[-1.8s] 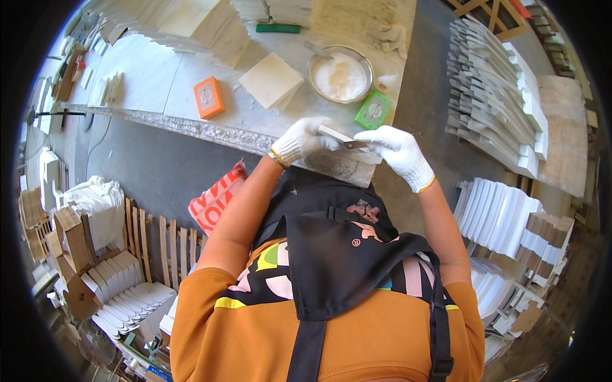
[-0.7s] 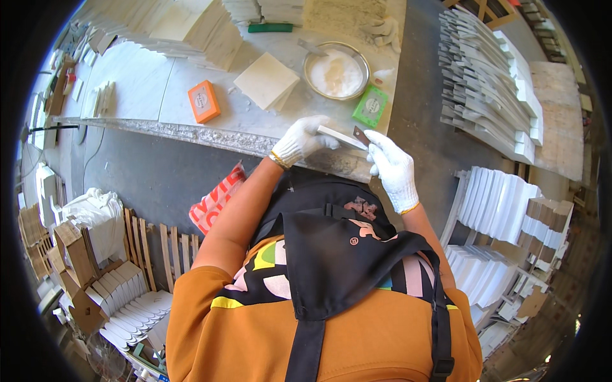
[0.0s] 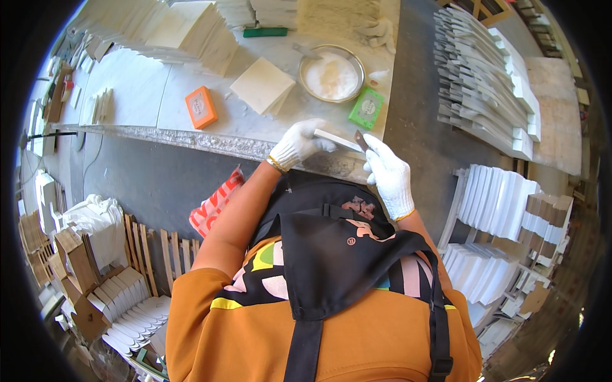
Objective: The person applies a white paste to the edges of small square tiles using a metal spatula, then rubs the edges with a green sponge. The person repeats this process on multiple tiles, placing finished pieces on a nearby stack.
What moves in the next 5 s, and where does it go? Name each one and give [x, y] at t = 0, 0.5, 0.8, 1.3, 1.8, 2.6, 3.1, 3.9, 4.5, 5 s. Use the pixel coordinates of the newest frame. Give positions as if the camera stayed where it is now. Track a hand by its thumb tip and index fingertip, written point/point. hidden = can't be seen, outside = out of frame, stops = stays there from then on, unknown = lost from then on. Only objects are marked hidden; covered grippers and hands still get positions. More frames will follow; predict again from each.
white square marble tile with grey veins: [339, 140] [340, 140] [337, 140] [333, 138] [335, 128] [329, 132] [302, 128] [330, 121] [358, 152] [393, 147]
flat metal spatula blade: [361, 141] [370, 139] [352, 140] [347, 139] [362, 139] [382, 125] [339, 95] hidden hidden hidden
left hand: [330, 147]/[335, 137] [330, 148]/[336, 138] [329, 147]/[335, 137] [332, 148]/[336, 135] [333, 139]/[334, 128] [301, 109]/[319, 111] [283, 121]/[293, 110] [319, 132]/[319, 114] [367, 138]/[379, 150] [388, 150]/[389, 142]
right hand: [369, 154]/[366, 138] [376, 152]/[375, 135] [358, 155]/[357, 136] [355, 153]/[353, 133] [367, 156]/[367, 131] [387, 130]/[390, 125] [342, 94]/[340, 89] [372, 101]/[370, 85] [375, 147]/[370, 124] [424, 132]/[414, 138]

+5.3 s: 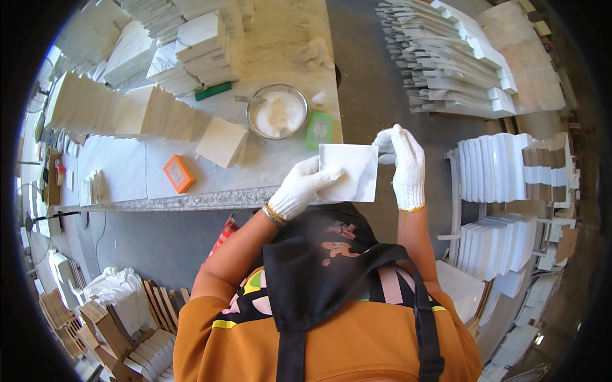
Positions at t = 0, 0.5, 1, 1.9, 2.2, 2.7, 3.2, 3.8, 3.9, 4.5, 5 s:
white square marble tile with grey veins: [348, 173] [344, 172] [333, 160] [336, 146] [336, 143] [341, 139] [342, 144] [295, 134] [275, 135] [128, 108] [135, 116]
left hand: [339, 171]/[343, 166] [337, 174]/[339, 169] [322, 158]/[330, 152] [298, 124]/[321, 137] [304, 121]/[324, 125] [310, 145]/[322, 140] [309, 150]/[324, 147] [284, 147]/[290, 139] [266, 150]/[273, 139] [117, 116]/[128, 111] [128, 127]/[117, 133]
right hand: [398, 128]/[381, 137] [373, 142]/[373, 128] [379, 137]/[364, 135] [358, 139]/[348, 133] [361, 137]/[350, 129] [366, 135]/[354, 128] [366, 138]/[354, 134] [353, 166]/[350, 143] [354, 160]/[351, 139] [343, 150]/[337, 133] [353, 151]/[349, 137]

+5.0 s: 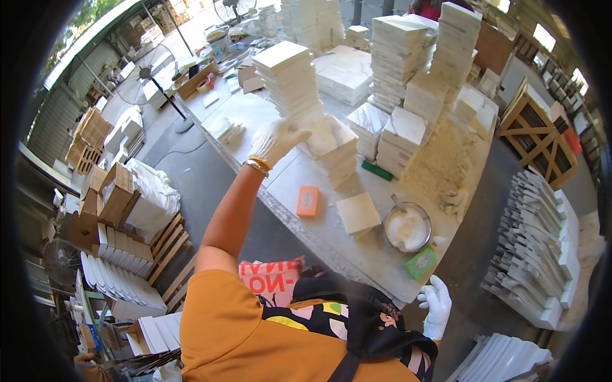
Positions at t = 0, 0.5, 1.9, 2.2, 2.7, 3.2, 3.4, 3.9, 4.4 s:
white square marble tile: [358, 213] [358, 213] [358, 213] [358, 213] [358, 213] [362, 211] [371, 220] [396, 264] [397, 272]
left hand: [309, 136]/[294, 128] [339, 148]/[324, 112] [455, 262]/[470, 274] [463, 282]/[473, 296] [360, 229]/[354, 192] [366, 225]/[358, 190] [375, 248]/[362, 199] [396, 258]/[399, 243] [396, 261]/[400, 256]
right hand: [429, 289]/[433, 277] [429, 288]/[432, 278] [473, 310]/[484, 299] [461, 304]/[469, 288] [443, 304]/[445, 295] [415, 279]/[418, 266] [407, 265]/[410, 251] [407, 266]/[405, 257] [451, 259]/[432, 262]

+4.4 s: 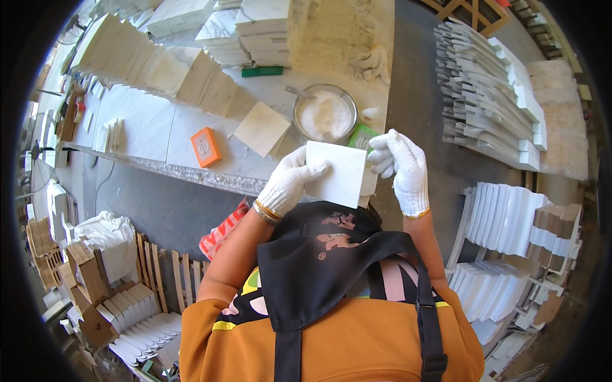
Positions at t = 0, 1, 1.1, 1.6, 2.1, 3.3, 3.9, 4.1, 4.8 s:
white square marble tile: [335, 174] [330, 168] [329, 166] [310, 160] [296, 156] [299, 156] [303, 156] stops
flat metal spatula blade: hidden hidden hidden hidden [330, 135] [344, 128] [340, 131] [342, 128] [338, 125]
left hand: [327, 163]/[331, 152] [327, 160]/[329, 150] [325, 157]/[328, 149] [291, 150]/[299, 142] [280, 153]/[286, 144] [286, 152]/[291, 144] [291, 151]/[294, 143] [292, 150]/[295, 141] [294, 148]/[297, 139]
right hand: [395, 133]/[373, 144] [366, 149]/[358, 148] [364, 147]/[355, 146] [353, 147]/[359, 136] [339, 138]/[335, 130] [356, 132]/[358, 128] [351, 130]/[346, 127] [357, 130]/[350, 125] [356, 130]/[350, 120]

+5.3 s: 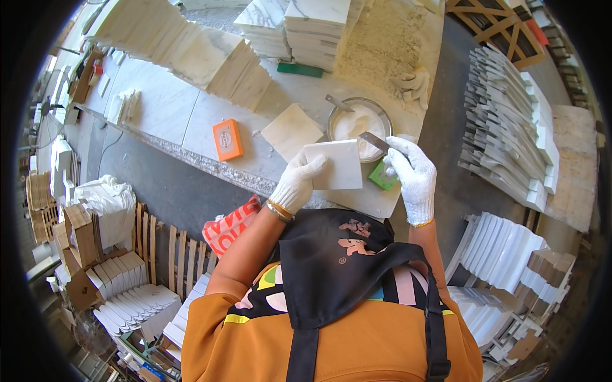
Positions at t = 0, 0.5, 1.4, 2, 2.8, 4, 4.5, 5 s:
flat metal spatula blade: [375, 141] [367, 142] [370, 142] [367, 145] [372, 151] [379, 157] stops
small translucent glue bottle: [406, 138] [406, 138] [406, 138] [406, 138] [406, 138] [412, 140] [389, 154] [387, 155]
right hand: [394, 153]/[389, 140] [379, 147]/[375, 141] [387, 151]/[383, 139] [387, 153]/[380, 144] [392, 157]/[386, 148] [405, 149]/[408, 138] [389, 166]/[387, 151] [387, 165]/[387, 152]

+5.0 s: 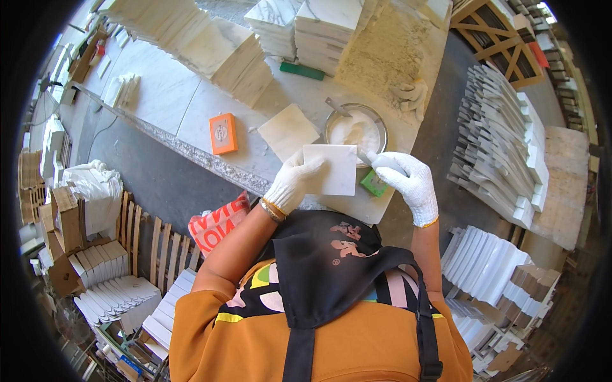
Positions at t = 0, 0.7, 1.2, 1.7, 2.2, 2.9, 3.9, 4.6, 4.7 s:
flat metal spatula blade: [372, 163] [372, 163] [372, 163] [372, 163] [370, 162] [365, 144] [371, 142] stops
small translucent glue bottle: [382, 161] [382, 162] [408, 151] [401, 141] stops
right hand: [381, 172]/[381, 159] [381, 171]/[381, 158] [403, 157]/[404, 149] [395, 147]/[400, 139] [385, 164]/[390, 157] [375, 148]/[372, 142] [388, 154]/[385, 143] stops

